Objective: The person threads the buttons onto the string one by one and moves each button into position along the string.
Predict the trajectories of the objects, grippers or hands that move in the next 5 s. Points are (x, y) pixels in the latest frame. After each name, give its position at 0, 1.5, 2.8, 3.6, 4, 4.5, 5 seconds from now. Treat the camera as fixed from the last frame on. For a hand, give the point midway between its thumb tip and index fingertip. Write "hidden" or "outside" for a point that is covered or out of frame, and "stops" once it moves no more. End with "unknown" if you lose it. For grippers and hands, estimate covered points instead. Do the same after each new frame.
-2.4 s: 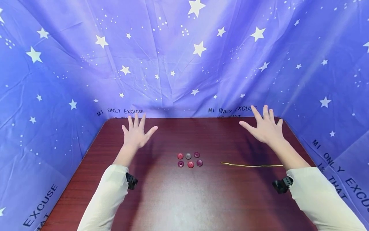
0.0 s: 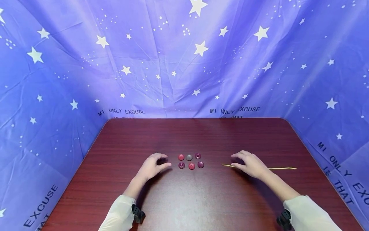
dark purple button: (182, 166) (182, 166) (181, 165) (181, 165) (180, 163) (178, 159) (179, 157)
yellow string: (270, 169) (270, 169) (256, 170) (257, 171) (257, 171) (254, 170) (253, 169)
left hand: (171, 162) (184, 167) (185, 168) (185, 168) (183, 166) (183, 161) (182, 159)
right hand: (235, 161) (229, 167) (229, 166) (228, 165) (228, 164) (227, 161) (226, 159)

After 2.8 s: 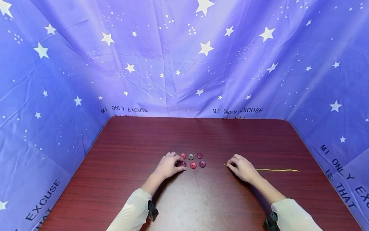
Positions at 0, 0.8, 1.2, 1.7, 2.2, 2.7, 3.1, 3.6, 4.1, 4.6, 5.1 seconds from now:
dark purple button: (183, 164) (183, 164) (182, 162) (180, 158) (182, 156) (183, 154) (184, 153) (187, 154) (187, 154) (189, 154) (191, 153)
left hand: (187, 167) (187, 167) (186, 165) (185, 160) (184, 158) (186, 156) (187, 156) (189, 156) (191, 155) (192, 156) (194, 155)
right hand: (231, 166) (230, 165) (230, 164) (229, 161) (228, 159) (227, 159) (225, 158) (224, 157) (222, 157) (220, 157) (218, 157)

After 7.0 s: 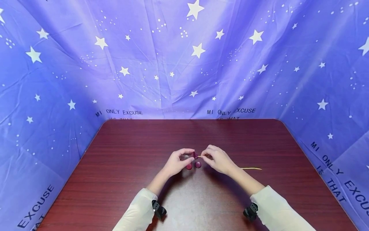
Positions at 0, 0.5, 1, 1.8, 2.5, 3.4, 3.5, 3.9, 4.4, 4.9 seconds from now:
yellow string: (241, 168) (239, 168) (238, 168) (238, 168) (238, 168) (236, 168) stops

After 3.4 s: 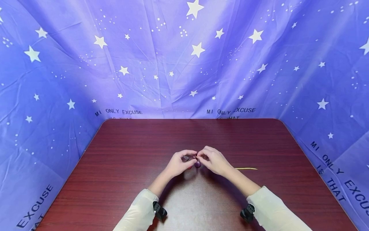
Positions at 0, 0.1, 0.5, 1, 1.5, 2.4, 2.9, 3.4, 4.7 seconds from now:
dark purple button: (195, 157) (195, 157) (195, 156) (195, 155) (196, 155) (198, 156) (198, 155) (199, 155) (205, 159)
yellow string: (236, 168) (235, 168) (235, 168) (235, 168) (233, 169) (233, 169) (234, 169) (235, 169) (203, 159)

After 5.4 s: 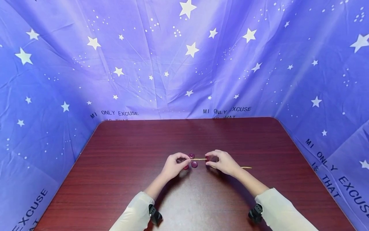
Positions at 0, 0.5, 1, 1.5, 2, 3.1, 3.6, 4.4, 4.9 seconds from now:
dark purple button: (207, 159) (211, 158) (216, 157) (220, 156) (222, 156) (226, 155) (228, 156) (231, 157) (231, 157)
yellow string: (204, 159) (208, 159) (212, 158) (216, 157) stops
right hand: (208, 160) (212, 159) (216, 159) (221, 158) (223, 158) (228, 156) (229, 158) (233, 158) (233, 159)

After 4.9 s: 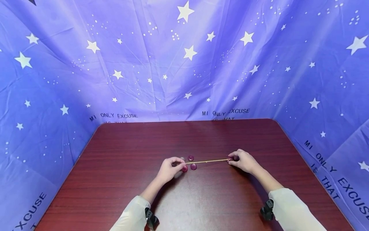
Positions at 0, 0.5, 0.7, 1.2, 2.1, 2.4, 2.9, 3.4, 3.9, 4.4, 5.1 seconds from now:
yellow string: (217, 160) (216, 163) (217, 163) (205, 165) (221, 161) stops
right hand: (232, 161) (225, 157) (217, 156) (202, 159) (194, 163) (194, 164) (194, 164) (194, 164) (195, 163) stops

